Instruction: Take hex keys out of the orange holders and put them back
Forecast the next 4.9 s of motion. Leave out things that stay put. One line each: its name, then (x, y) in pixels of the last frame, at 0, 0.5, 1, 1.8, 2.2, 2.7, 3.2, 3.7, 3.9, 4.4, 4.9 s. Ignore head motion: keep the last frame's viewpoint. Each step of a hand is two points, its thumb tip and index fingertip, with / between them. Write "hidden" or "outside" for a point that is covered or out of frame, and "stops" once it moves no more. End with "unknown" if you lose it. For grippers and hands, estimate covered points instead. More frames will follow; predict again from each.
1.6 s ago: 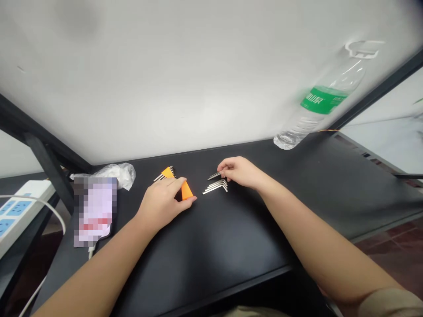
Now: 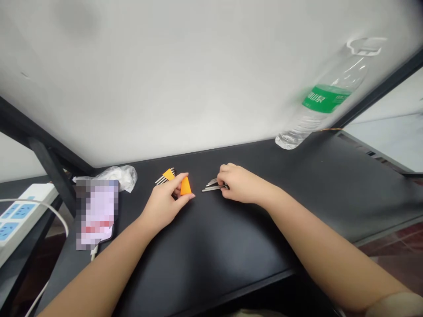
orange hex key holder: (186, 186) (186, 187) (186, 184) (184, 187) (185, 187) (191, 196) (191, 197) (189, 191) (189, 192) (189, 193) (190, 195)
long silver hex key: (212, 189) (208, 184) (208, 182) (203, 191) (201, 187) (191, 203) (195, 203) (195, 196) (194, 197) hidden hidden
silver hex key: hidden hidden hidden hidden hidden (210, 175) (210, 175) (207, 177) (209, 180) (200, 192) (196, 196)
left hand: (192, 195)/(189, 176) (193, 195)/(189, 175) (189, 191)/(189, 172) (188, 193)/(188, 175) (189, 194)/(187, 175) (194, 204)/(197, 188) (189, 202)/(194, 179) (192, 199)/(191, 177) (191, 199)/(190, 179) (192, 200)/(191, 182) (192, 202)/(193, 186)
right hand: (225, 188)/(224, 190) (219, 182)/(221, 187) (220, 183)/(219, 185) (216, 189)/(217, 192) (215, 183)/(211, 188) (199, 204)/(197, 196) (201, 195)/(200, 199) (217, 179)/(210, 175) (220, 181)/(213, 181) (212, 195)/(212, 196) (207, 196)/(198, 198)

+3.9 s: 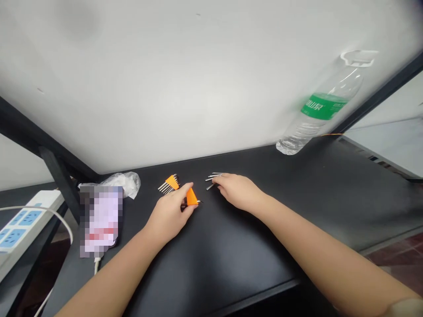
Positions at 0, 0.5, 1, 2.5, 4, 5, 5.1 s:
silver hex key: (211, 186) (204, 197) (200, 202) hidden hidden hidden hidden
silver hex key: hidden hidden hidden (216, 185) (200, 200) hidden hidden
right hand: (223, 186)/(216, 186) (215, 200)/(215, 202) (210, 201)/(202, 203) (224, 188)/(224, 189) (211, 200)/(208, 204) (225, 192)/(226, 192) (221, 194)/(221, 196)

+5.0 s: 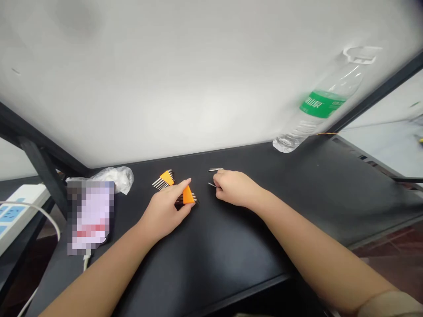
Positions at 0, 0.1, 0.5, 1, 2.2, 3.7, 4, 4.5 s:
silver hex key: (212, 185) (207, 186) (197, 191) (197, 191) hidden hidden hidden hidden
thin silver hex key: hidden hidden hidden hidden (214, 169) (197, 195) (197, 191) (197, 191)
right hand: (220, 188)/(221, 189) (216, 191)/(217, 192) (209, 194)/(204, 196) (211, 193)/(206, 196) (222, 173)/(218, 172) (209, 191)/(201, 195) (211, 188)/(203, 193) (209, 192)/(199, 196)

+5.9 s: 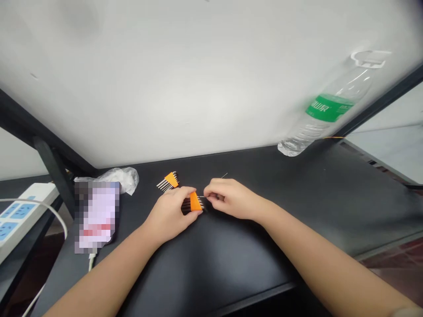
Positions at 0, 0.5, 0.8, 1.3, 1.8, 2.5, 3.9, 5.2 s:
orange hex key holder: (196, 202) (196, 201) (196, 202) (196, 204) (198, 207) (197, 204) (199, 209) (199, 208)
tiny silver hex key: (225, 175) (225, 175) (225, 175) (225, 175) (225, 175) hidden (210, 190) (206, 191)
left hand: (197, 209)/(195, 192) (198, 211)/(195, 192) (198, 211)/(196, 194) (198, 212)/(196, 196) (200, 216)/(199, 200) (201, 213)/(198, 194) (203, 219)/(203, 198) (203, 217)/(204, 196)
right hand: (214, 197)/(211, 199) (212, 192)/(208, 197) (212, 194)/(207, 199) (211, 195)/(207, 200) (211, 199)/(208, 204) (209, 194)/(211, 194) (213, 188)/(214, 188) (212, 187)/(209, 189)

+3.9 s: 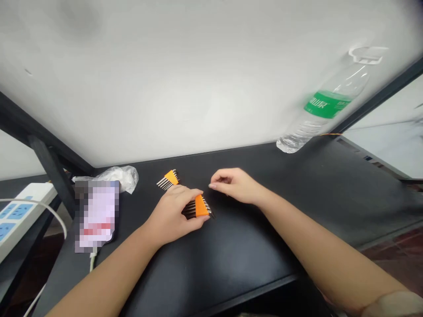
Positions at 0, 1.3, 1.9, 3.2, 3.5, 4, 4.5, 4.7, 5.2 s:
orange hex key holder: (201, 206) (200, 204) (201, 208) (201, 203) (206, 190) (223, 171) (226, 168) stops
yellow-orange hex key holder: (172, 177) (172, 177) (172, 177) (172, 177) (172, 177) (173, 179) (195, 196) (197, 199) (197, 200)
tiny silver hex key: (211, 187) (208, 188) (204, 198) hidden hidden hidden hidden hidden hidden
bunch of long hex keys: hidden hidden hidden hidden hidden hidden (188, 198) (189, 200) (197, 196)
left hand: (205, 215)/(204, 195) (204, 214)/(205, 193) (205, 218)/(207, 197) (205, 211)/(207, 194) (198, 202)/(198, 183) (177, 185)/(172, 175) (199, 206)/(198, 191) (201, 209)/(200, 194) (201, 210)/(203, 193)
right hand: (214, 184)/(215, 185) (214, 184)/(210, 185) (212, 197)/(206, 199) (201, 193)/(203, 192) (205, 192)/(206, 192) (226, 175)/(223, 173) (202, 195)/(196, 183) (203, 198)/(199, 187) (203, 200)/(200, 189)

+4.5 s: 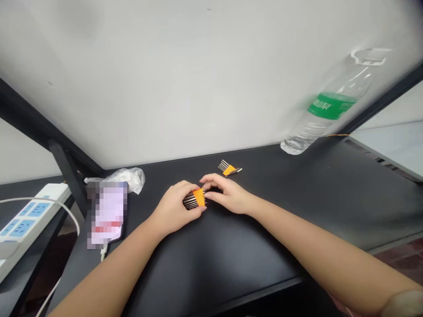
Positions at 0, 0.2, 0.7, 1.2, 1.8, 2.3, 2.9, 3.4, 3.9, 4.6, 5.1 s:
bunch of long hex keys: (192, 199) (193, 202) (200, 198) (208, 192) (209, 192) (212, 193) (214, 192) (215, 192) hidden hidden hidden
bunch of thin hex keys: hidden hidden hidden hidden hidden (188, 204) (188, 205) (192, 206) (199, 213) (211, 206) (209, 206)
left hand: (202, 207)/(202, 193) (204, 210)/(203, 195) (204, 211)/(206, 195) (203, 210)/(201, 206) (200, 210)/(198, 205) (195, 204)/(192, 202) (196, 204)/(193, 202) (200, 208)/(199, 202) (206, 215)/(207, 208) (204, 215)/(207, 205) (202, 214)/(205, 205)
right hand: (205, 196)/(199, 185) (207, 199)/(202, 189) (206, 201)/(204, 190) (210, 198)/(210, 191) (213, 194)/(215, 190) (219, 189)/(220, 192) (221, 187)/(219, 185) (216, 198)/(213, 194) (210, 212)/(213, 212) (219, 206)/(219, 206) (217, 209)/(219, 209)

